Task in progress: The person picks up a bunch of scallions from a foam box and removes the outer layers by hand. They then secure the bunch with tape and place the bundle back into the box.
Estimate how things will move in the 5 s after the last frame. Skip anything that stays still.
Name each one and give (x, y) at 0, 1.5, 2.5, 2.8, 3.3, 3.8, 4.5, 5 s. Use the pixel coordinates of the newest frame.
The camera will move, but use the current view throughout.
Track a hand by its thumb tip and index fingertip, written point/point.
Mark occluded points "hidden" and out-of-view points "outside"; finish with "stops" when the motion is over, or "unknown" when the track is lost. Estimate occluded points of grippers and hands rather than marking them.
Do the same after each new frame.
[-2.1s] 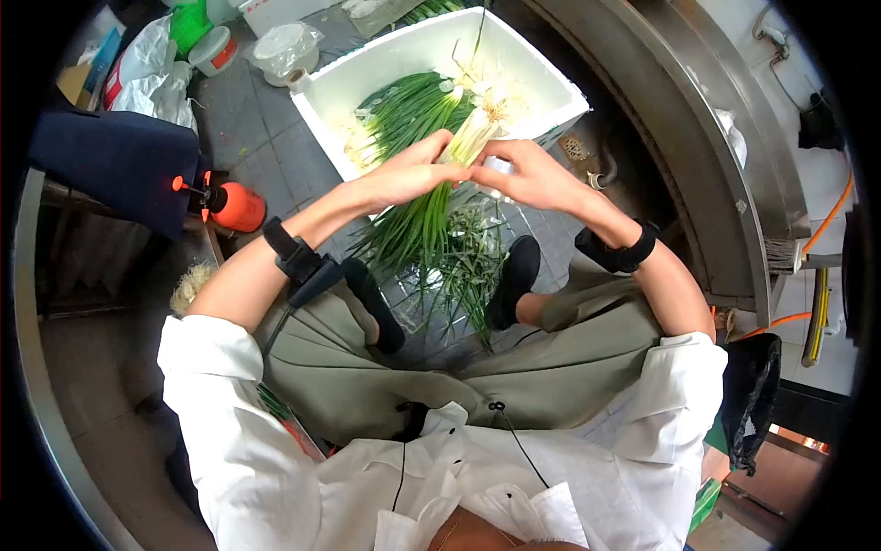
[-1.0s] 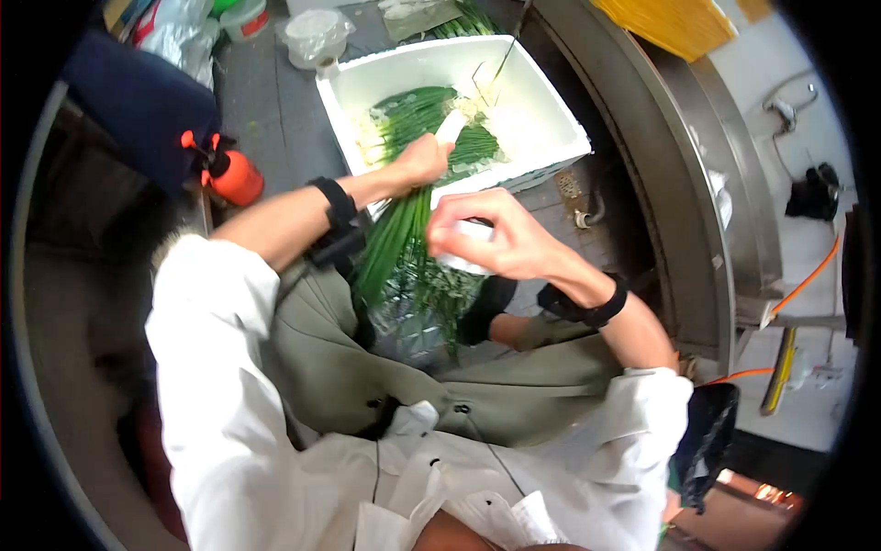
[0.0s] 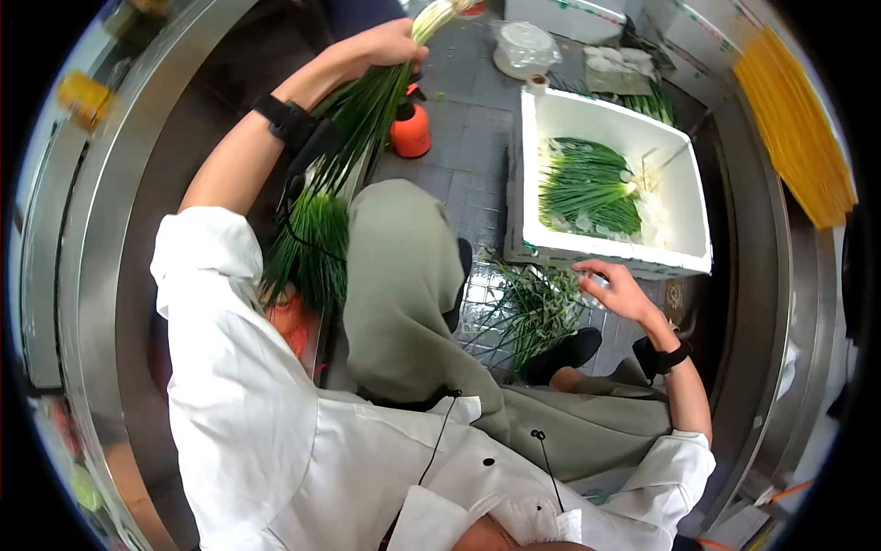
taped scallion bunch: (379, 85) (344, 165) stops
white tape roll: (593, 282) (631, 242) (605, 326) (601, 337) stops
loose scallion bunch: (603, 193) (603, 193) (603, 193) (603, 193) (603, 193) (603, 193) (612, 188) (669, 144)
left hand: (431, 51)/(427, 47) (382, 106)/(379, 102) (620, 226)/(614, 225) (613, 217)/(611, 220) (604, 155)/(603, 156) (594, 147)/(596, 147) (576, 150)/(580, 151) (637, 118)/(620, 102)
right hand: (581, 278)/(577, 266) (651, 205)/(624, 195) (605, 337)/(617, 337) (595, 330)/(618, 329) (675, 332)/(676, 343) (644, 182)/(644, 188) (625, 173)/(624, 176) (678, 165)/(679, 150)

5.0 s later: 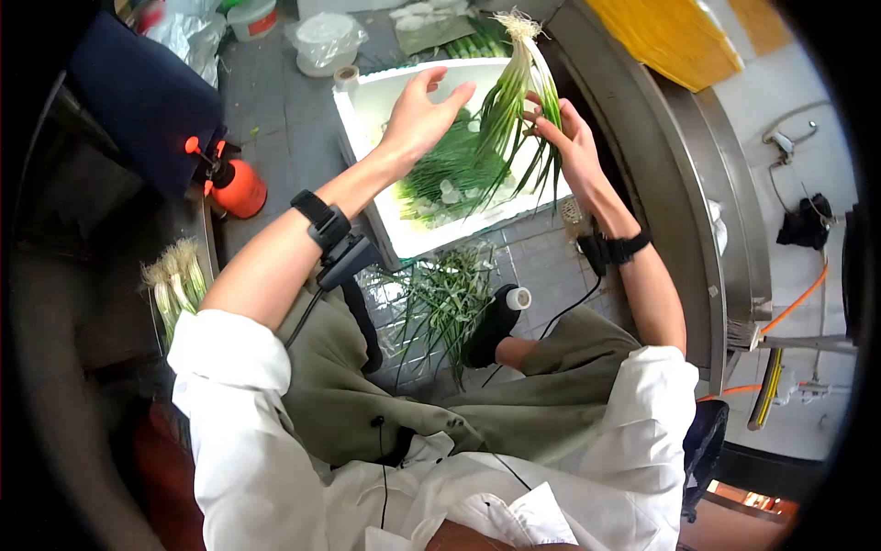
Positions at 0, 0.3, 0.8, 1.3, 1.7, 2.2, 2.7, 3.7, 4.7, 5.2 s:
loose scallion bunch: (520, 96) (540, 162) (521, 223) (513, 222) (542, 215) (500, 239) (498, 230) (496, 221) (480, 255) (494, 226)
left hand: (472, 82)/(443, 67) (556, 112)/(558, 107) (528, 170)/(526, 156) (528, 174)/(536, 155) (557, 168)/(571, 156) (536, 216)/(529, 198) (529, 200)/(522, 181) (524, 187)/(519, 166) (513, 226)/(523, 213) (518, 179)/(517, 157)
right hand: (538, 115)/(532, 95) (578, 174)/(568, 134) (551, 203)/(537, 194) (541, 193)/(543, 184) (566, 193)/(573, 180) (576, 175)/(580, 172) (542, 213)/(545, 210) (522, 208)/(531, 199) (631, 164)/(631, 162) (532, 207)/(529, 196)

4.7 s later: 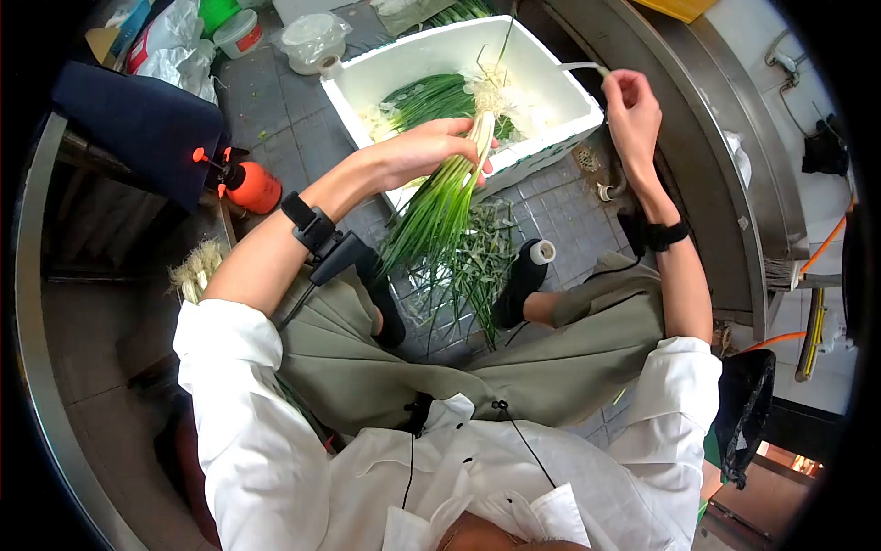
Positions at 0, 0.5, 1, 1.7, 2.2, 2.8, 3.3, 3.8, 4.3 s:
loose scallion bunch: (452, 186) (460, 154) (449, 151) (478, 149) (476, 158) (457, 167) (452, 172) (456, 166) (450, 173)
left hand: (483, 153)/(498, 143) (476, 105)/(479, 90) (465, 105)/(457, 95) (481, 94)/(483, 87) (493, 115)/(489, 92) (495, 103)/(499, 95) (499, 112)/(501, 102) (488, 98)/(496, 105) (506, 145)/(497, 125)
right hand: (607, 76)/(608, 75) (502, 133)/(502, 126) (501, 122)/(502, 121) (497, 114)/(504, 101) (505, 105)/(506, 110) (529, 89)/(529, 94) (532, 90)/(532, 93) (515, 102)/(518, 103) (535, 82)/(540, 85)

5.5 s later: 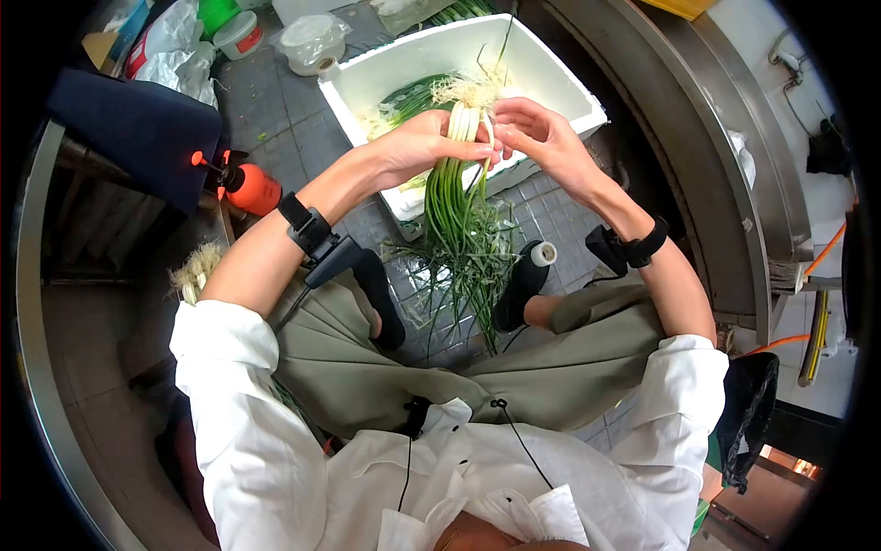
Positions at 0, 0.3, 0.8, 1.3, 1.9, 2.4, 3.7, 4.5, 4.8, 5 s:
loose scallion bunch: (454, 176) (450, 182) (442, 173) (438, 182) (444, 182) (432, 182) (474, 160) (482, 170) (494, 161) (491, 155)
left hand: (496, 146)/(496, 145) (494, 151)/(490, 158) (486, 125)/(483, 134) (486, 147)/(484, 152) (493, 150)/(487, 156) (479, 130)/(473, 136) (483, 109)/(491, 104) (495, 145)/(494, 118) (495, 133)/(499, 113) (493, 126)/(506, 109)
right hand: (500, 123)/(491, 113) (506, 123)/(503, 118) (503, 192)/(500, 190) (492, 128)/(482, 124) (521, 119)/(525, 117) (500, 186)/(494, 164) (486, 124)/(483, 102) (505, 114)/(509, 99) (505, 106)/(510, 97) (499, 101)/(508, 95)

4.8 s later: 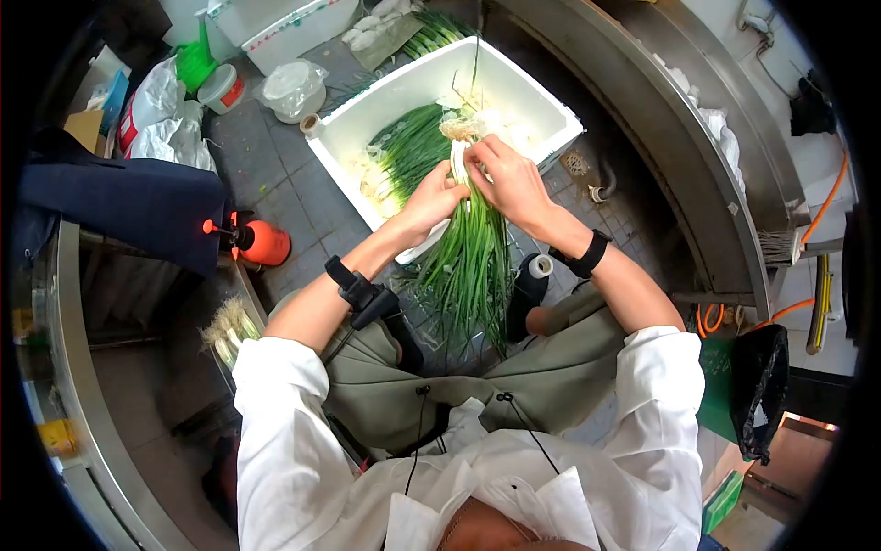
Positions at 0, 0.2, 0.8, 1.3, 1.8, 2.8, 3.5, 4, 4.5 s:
loose scallion bunch: (471, 214) (467, 209) (468, 211) (472, 212) (467, 214) (469, 216) (461, 215) (462, 220) (450, 212)
left hand: (468, 190)/(471, 165) (466, 182)/(476, 161) (463, 177)/(453, 154) (465, 184)/(460, 163) (474, 192)/(462, 167) (478, 184)/(477, 183) (469, 180)/(466, 174) (470, 181)/(462, 176) (472, 181)/(469, 182)
right hand: (473, 163)/(476, 154) (467, 160)/(475, 151) (469, 161)/(480, 151) (455, 160)/(469, 155) (467, 164)/(468, 160) (459, 155)/(458, 156) (461, 164)/(480, 159) (464, 159)/(479, 156) (480, 139)/(488, 140)

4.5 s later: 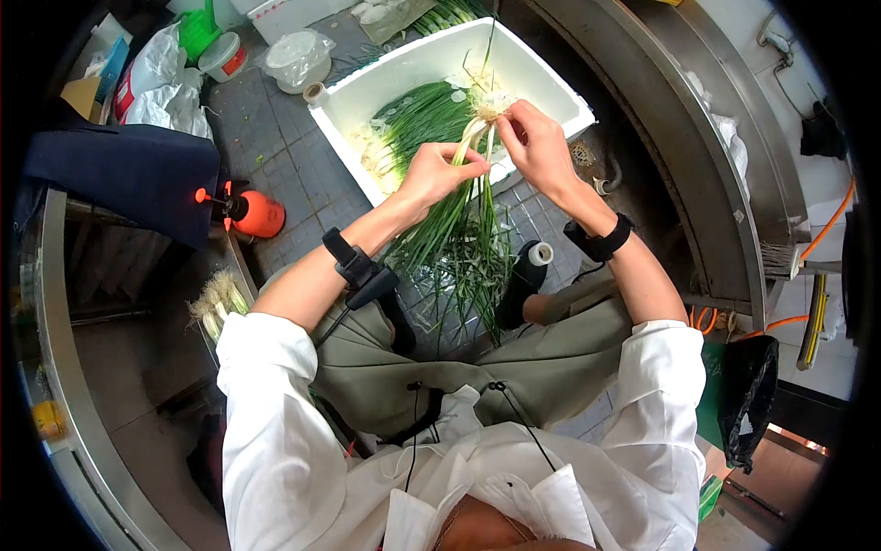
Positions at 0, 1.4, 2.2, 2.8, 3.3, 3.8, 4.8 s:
left hand: (486, 162)/(483, 163) (485, 150)/(489, 156) (491, 161)/(488, 167) (460, 144)/(449, 152) (458, 147)/(457, 146) (468, 160)/(466, 148) (479, 174)/(475, 150)
right hand: (501, 120)/(508, 121) (516, 104)/(524, 100) (497, 134)/(505, 132) (507, 187)/(514, 185) (495, 150)/(497, 146) (471, 145)/(479, 138) (484, 151)/(482, 140)

